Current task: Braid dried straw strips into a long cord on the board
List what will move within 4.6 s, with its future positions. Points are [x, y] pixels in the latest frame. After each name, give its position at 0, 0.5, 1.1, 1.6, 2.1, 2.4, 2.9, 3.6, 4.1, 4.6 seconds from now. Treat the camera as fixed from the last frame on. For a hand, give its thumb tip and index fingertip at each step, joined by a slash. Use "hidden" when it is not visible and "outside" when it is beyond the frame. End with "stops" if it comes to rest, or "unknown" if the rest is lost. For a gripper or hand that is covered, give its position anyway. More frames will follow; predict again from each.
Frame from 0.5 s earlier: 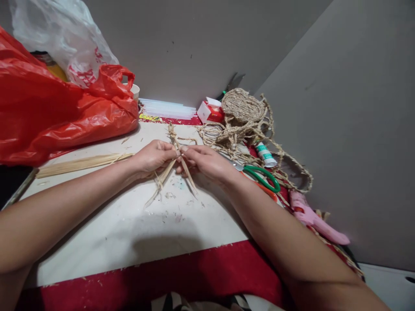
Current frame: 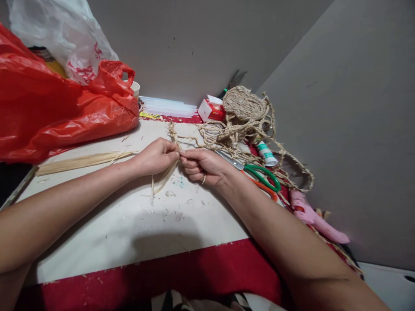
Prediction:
left hand: [178, 157]/[179, 165] [177, 169]/[181, 170] [176, 157]/[179, 160] [178, 159]/[174, 170] [178, 161]/[172, 166] [177, 161]/[176, 170] [176, 162]/[168, 166] [185, 159]/[179, 169] [178, 166]/[178, 172] [178, 173]/[180, 177]
right hand: [179, 154]/[188, 162] [175, 160]/[189, 166] [180, 160]/[180, 163] [178, 165]/[181, 170] [179, 163]/[186, 167] [179, 160]/[182, 169] [180, 166]/[181, 177] [176, 153]/[179, 167] [176, 159]/[187, 169] [178, 163]/[184, 172]

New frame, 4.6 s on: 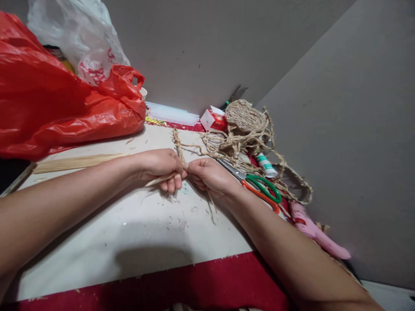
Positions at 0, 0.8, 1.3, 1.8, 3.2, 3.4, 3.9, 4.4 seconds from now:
wide dried straw strip: [78, 163] [78, 163] [103, 162] [85, 169] [123, 219] [111, 196] [166, 214] [156, 217]
left hand: [184, 178]/[186, 182] [182, 168]/[176, 175] [131, 155]/[121, 151] [122, 143]/[124, 144] [136, 166]/[124, 171] [146, 166]/[137, 167] [181, 169]/[170, 168] [181, 175]/[172, 173]

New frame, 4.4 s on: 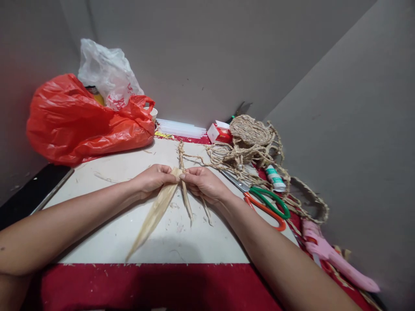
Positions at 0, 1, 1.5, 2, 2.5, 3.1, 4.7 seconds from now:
wide dried straw strip: [156, 213] [154, 203] [156, 198] [159, 210] [161, 213] [161, 216] [167, 218]
left hand: [180, 182]/[173, 181] [178, 171]/[169, 179] [172, 168]/[169, 168] [182, 176]/[169, 176] [184, 178]/[173, 180] [183, 180]/[176, 179] unknown

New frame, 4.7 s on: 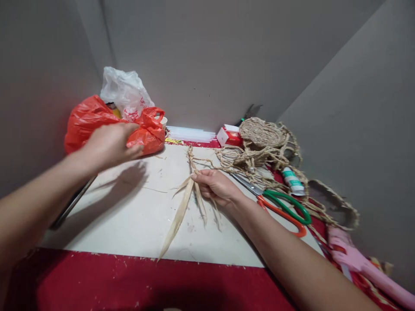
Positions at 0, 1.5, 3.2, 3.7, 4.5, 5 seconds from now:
wide dried straw strip: [179, 216] [185, 217] [185, 218] [180, 216] [187, 173] [171, 213]
right hand: [191, 176]/[203, 181] [190, 177]/[201, 181] [188, 180]/[199, 184] [191, 176]/[198, 180] [190, 177]/[194, 181] [189, 176]/[192, 180]

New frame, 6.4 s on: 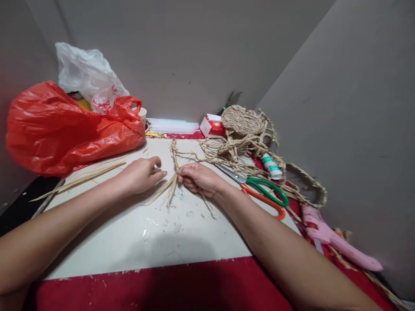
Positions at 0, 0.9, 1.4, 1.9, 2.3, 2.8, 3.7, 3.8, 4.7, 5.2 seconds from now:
wide dried straw strip: [158, 194] [159, 194] [143, 205] [156, 216] [162, 218] [169, 220] [163, 228] [162, 229] [133, 214] [137, 213]
left hand: [165, 174]/[161, 172] [166, 165]/[167, 165] [175, 171]/[171, 171] [174, 174]/[173, 176] [177, 176]/[176, 177] [178, 178]/[181, 182] [181, 185]/[183, 184] [180, 187]/[184, 184] [177, 177]/[179, 184] [180, 177]/[174, 183]
right hand: [177, 172]/[182, 179] [176, 172]/[178, 181] [175, 172]/[178, 180] [176, 173]/[178, 181] [177, 173]/[179, 182] [176, 170]/[181, 180] [173, 175]/[184, 185] [172, 177]/[178, 187] [177, 179]/[181, 183] [178, 180]/[182, 187]

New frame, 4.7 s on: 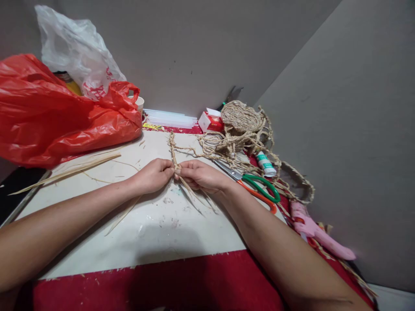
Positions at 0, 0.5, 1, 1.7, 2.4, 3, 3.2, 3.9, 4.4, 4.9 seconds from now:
wide dried straw strip: [128, 210] [132, 209] [135, 211] [141, 217] [139, 216] [138, 214] [136, 215] [162, 220] [181, 223] [197, 215]
left hand: [175, 172]/[177, 179] [178, 172]/[172, 178] [175, 173]/[173, 179] [177, 171]/[173, 177] [176, 173]/[168, 178] [174, 173]/[169, 176] [175, 173]/[169, 178] [169, 178]/[164, 185] [166, 175]/[163, 182] [175, 170]/[173, 179]
right hand: [175, 174]/[179, 178] [176, 174]/[180, 182] [183, 173]/[190, 183] [169, 195]/[179, 207] [179, 173]/[185, 180] [172, 157]/[178, 169] [169, 168]/[174, 181] unknown

